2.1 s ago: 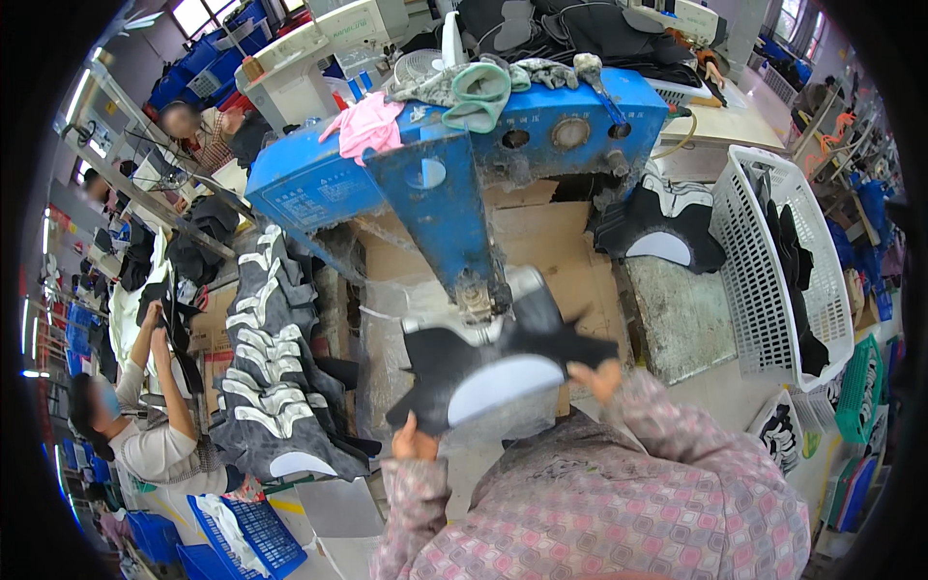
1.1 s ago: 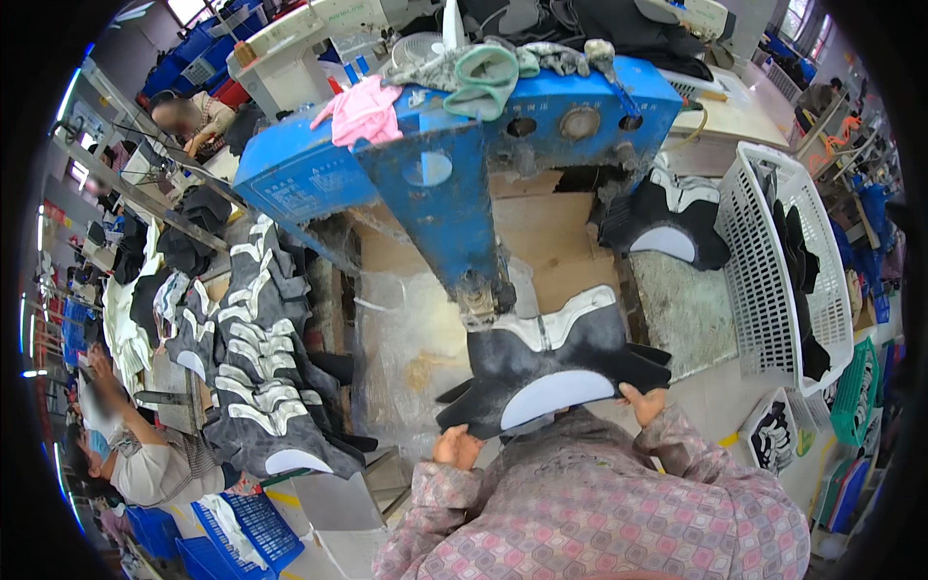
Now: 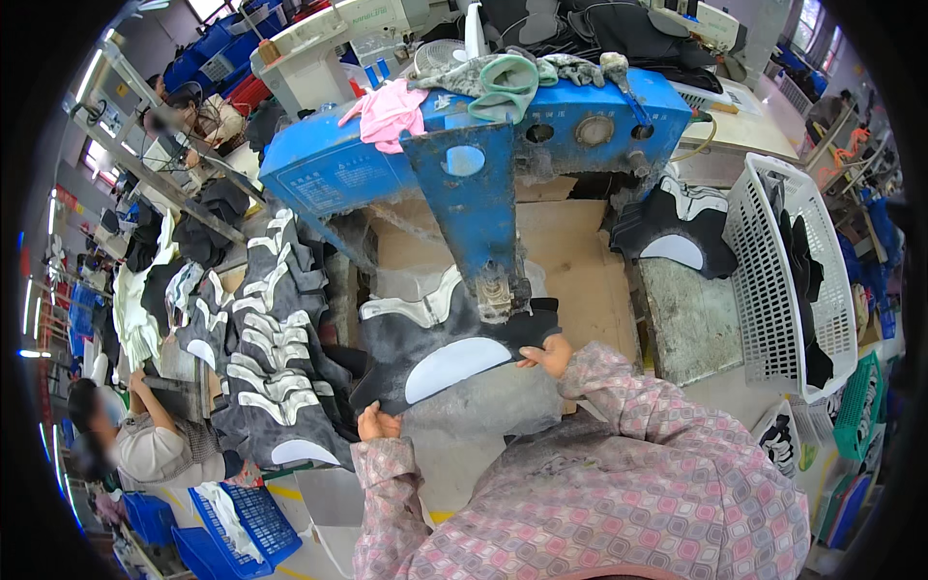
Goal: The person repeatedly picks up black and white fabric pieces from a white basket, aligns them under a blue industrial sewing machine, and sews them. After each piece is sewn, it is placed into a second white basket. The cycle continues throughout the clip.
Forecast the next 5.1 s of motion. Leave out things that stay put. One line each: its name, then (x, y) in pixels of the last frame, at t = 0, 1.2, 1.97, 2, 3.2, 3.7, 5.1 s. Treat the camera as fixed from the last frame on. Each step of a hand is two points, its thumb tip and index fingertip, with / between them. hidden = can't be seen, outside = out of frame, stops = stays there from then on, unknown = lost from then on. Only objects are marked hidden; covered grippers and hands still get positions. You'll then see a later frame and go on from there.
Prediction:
black and white fabric shoe uppers: (447, 342) (622, 359) (611, 331) (611, 325) (462, 295) (476, 321) (416, 391)
left hand: (376, 404)/(379, 402) (543, 374)/(566, 357) (527, 347)/(552, 326) (530, 344)/(555, 324) (353, 336)/(382, 324) (380, 353)/(405, 353) (399, 451)/(410, 445)
right hand: (526, 354)/(525, 355) (677, 439)/(684, 419) (648, 414)/(654, 384) (646, 412)/(653, 384) (559, 278)/(562, 286) (566, 267)/(562, 275) (479, 368)/(459, 365)

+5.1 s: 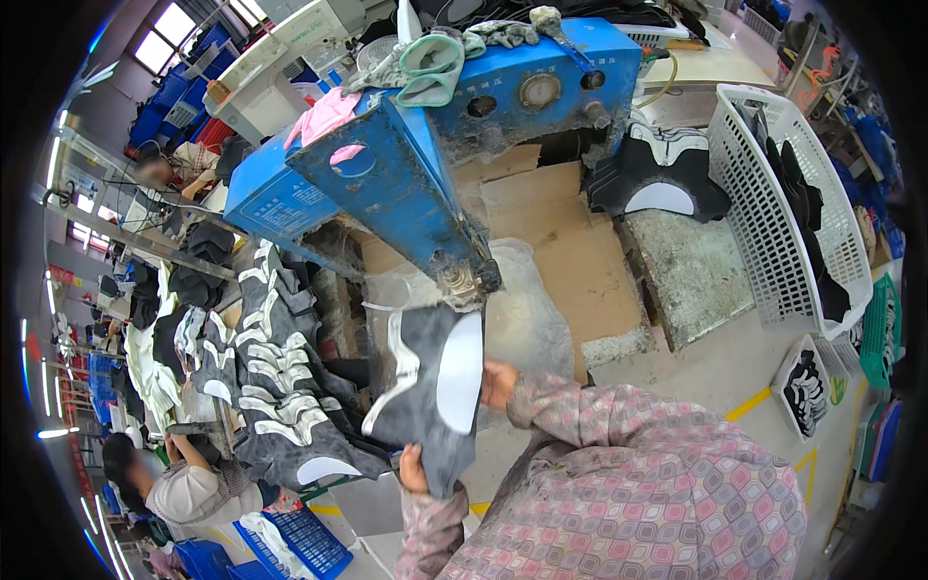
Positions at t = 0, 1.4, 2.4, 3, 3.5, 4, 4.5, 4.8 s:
black and white fabric shoe uppers: (426, 389) (491, 369) (791, 221) (758, 160) (758, 160) (758, 160) (758, 160) hidden
black and white fabric shoe uppers: (661, 174) (661, 174) (661, 174) (661, 174) (653, 177) (667, 219) (683, 224) (678, 297)
left hand: (412, 453)/(422, 445) (446, 443)/(465, 427) (820, 205)/(817, 228) (580, 247)/(583, 251) (592, 203)/(583, 195) (606, 251)/(585, 238) (606, 263)/(575, 256) (597, 373)/(579, 343)
right hand: (477, 357)/(457, 358) (569, 344)/(542, 350) (838, 244)/(819, 241) (807, 351)/(787, 341) (679, 173)/(681, 167) (686, 243)/(700, 218) (745, 233)/(755, 230) (740, 287)/(745, 287)

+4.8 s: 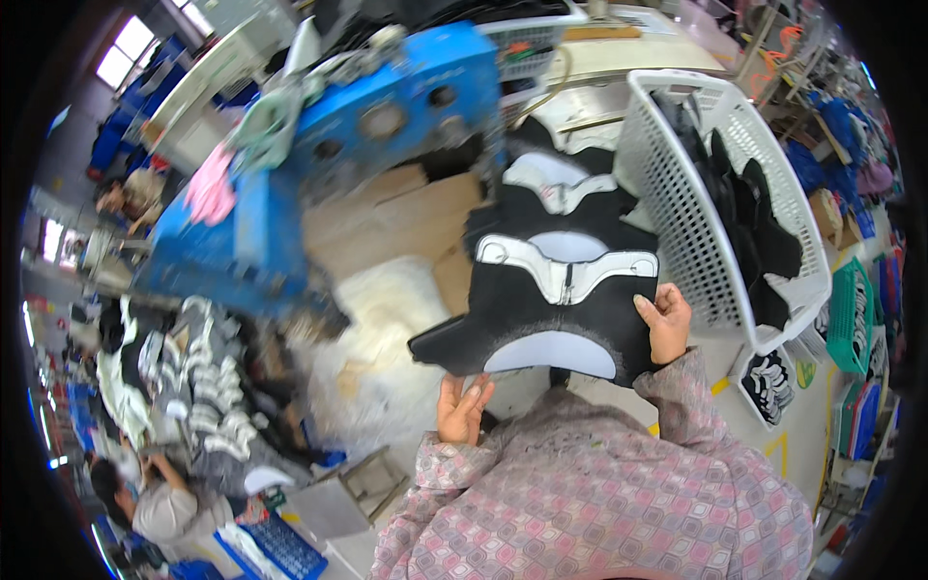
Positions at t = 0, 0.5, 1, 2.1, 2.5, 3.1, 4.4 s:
black and white fabric shoe uppers: (558, 316) (420, 424) (403, 400) (439, 353) (420, 350) (385, 373) (343, 397)
left hand: (475, 392)/(460, 362) (364, 451)/(368, 445) (369, 444)/(374, 435) (387, 413)/(387, 400) (372, 419)/(366, 404) (331, 427)/(342, 418) (295, 437)/(304, 427)
right hand: (640, 300)/(647, 299) (494, 374)/(505, 370) (499, 400)/(499, 395) (528, 352)/(542, 356) (495, 345)/(519, 356) (467, 363)/(471, 378) (418, 385)/(419, 356)

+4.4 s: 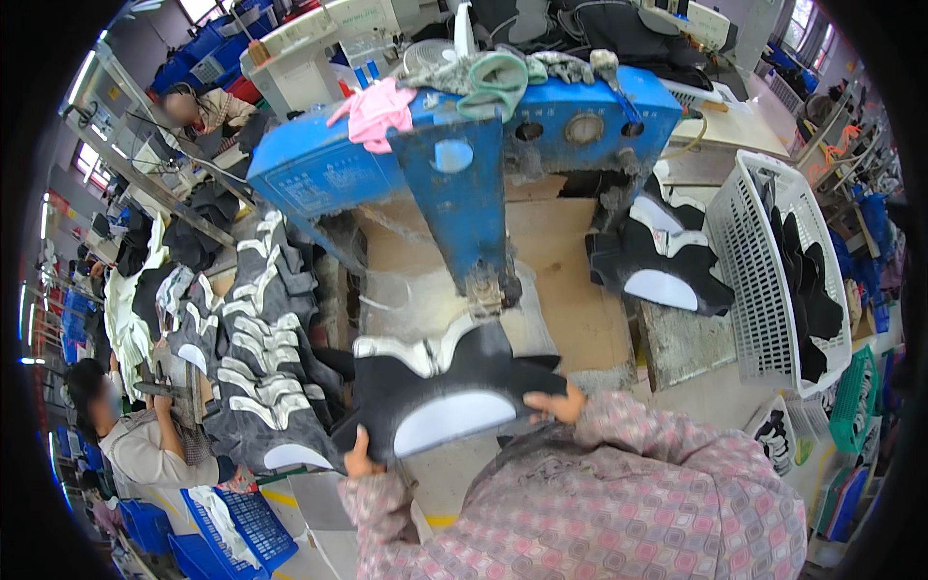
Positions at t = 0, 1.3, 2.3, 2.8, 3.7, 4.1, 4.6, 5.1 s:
black and white fabric shoe uppers: (447, 386) (496, 339) (548, 359) (536, 310) (440, 341) (455, 338) (524, 338) (546, 339)
left hand: (360, 421)/(369, 412) (419, 407)/(424, 388) (477, 399)/(474, 384) (454, 377)/(450, 364) (369, 397)/(366, 384) (372, 384)/(371, 370) (476, 358)/(491, 346) (495, 353)/(512, 340)
right hand: (528, 386)/(525, 359) (579, 351)/(587, 336) (628, 364)/(627, 350) (600, 339)/(615, 334) (524, 348)/(543, 333) (540, 332)/(540, 325) (613, 392)/(605, 376) (621, 412)/(614, 397)

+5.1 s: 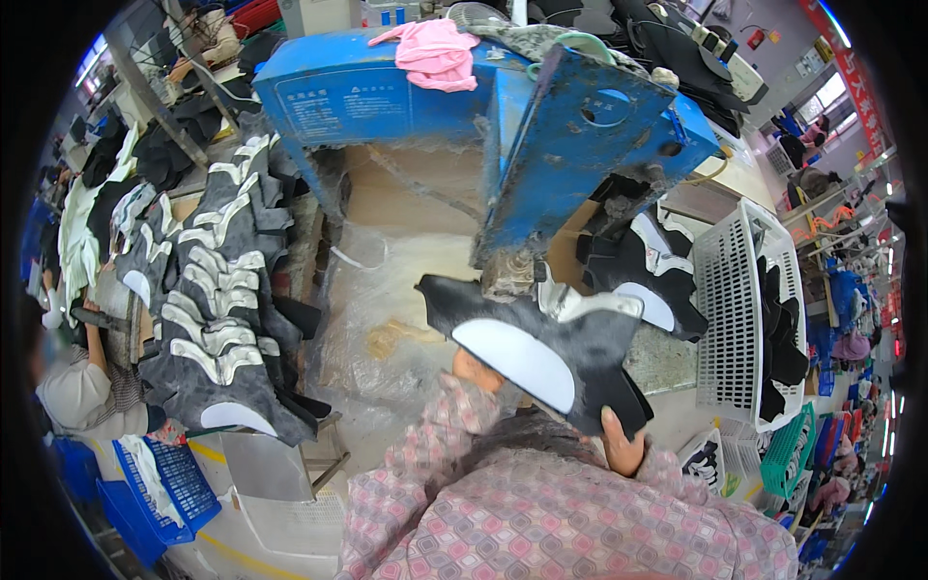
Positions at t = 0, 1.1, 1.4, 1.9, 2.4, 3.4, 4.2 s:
black and white fabric shoe uppers: (536, 331) (598, 371) (576, 304) (508, 274) (426, 303) (365, 386) (364, 365)
left hand: (474, 335)/(495, 324) (531, 378)/(563, 369) (460, 322)/(492, 315) (344, 286)/(384, 282) (327, 337)/(347, 335) (346, 475)/(346, 469) (354, 443)/(352, 442)
right hand: (607, 417)/(601, 401) (658, 445)/(643, 441) (646, 377)/(636, 364) (591, 287)/(599, 285) (551, 282)/(547, 281) (442, 364)/(426, 362) (458, 357)/(436, 348)

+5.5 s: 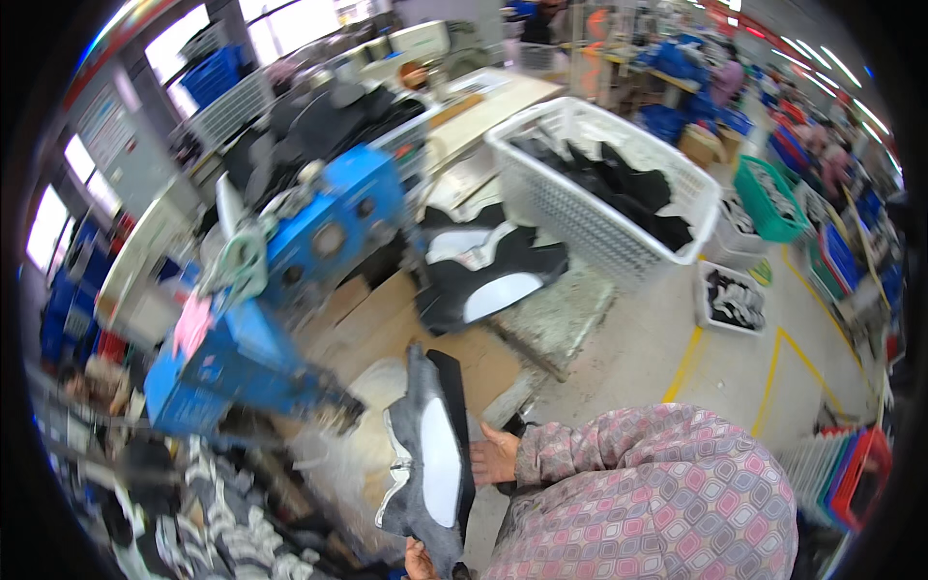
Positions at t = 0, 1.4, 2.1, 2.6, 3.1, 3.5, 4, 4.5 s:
black and white fabric shoe uppers: (418, 461) (606, 227) (565, 184) (565, 184) hidden hidden hidden hidden
black and white fabric shoe uppers: (486, 273) hidden (491, 267) (495, 277) (503, 262) (504, 426) (457, 463) (440, 450)
left hand: (412, 538)/(413, 531) (637, 197)/(626, 201) (452, 327)/(451, 331) (485, 311)/(450, 304) (472, 306)/(460, 298) (442, 497)/(432, 489) (406, 541)/(398, 537) (411, 541)/(392, 532)
right hand: (482, 418)/(458, 444) (692, 199)/(686, 206) (540, 267)/(543, 255) (529, 277)/(532, 258) (548, 258)/(552, 243) (578, 419)/(581, 426) (534, 416)/(544, 394) (518, 404)/(516, 400)

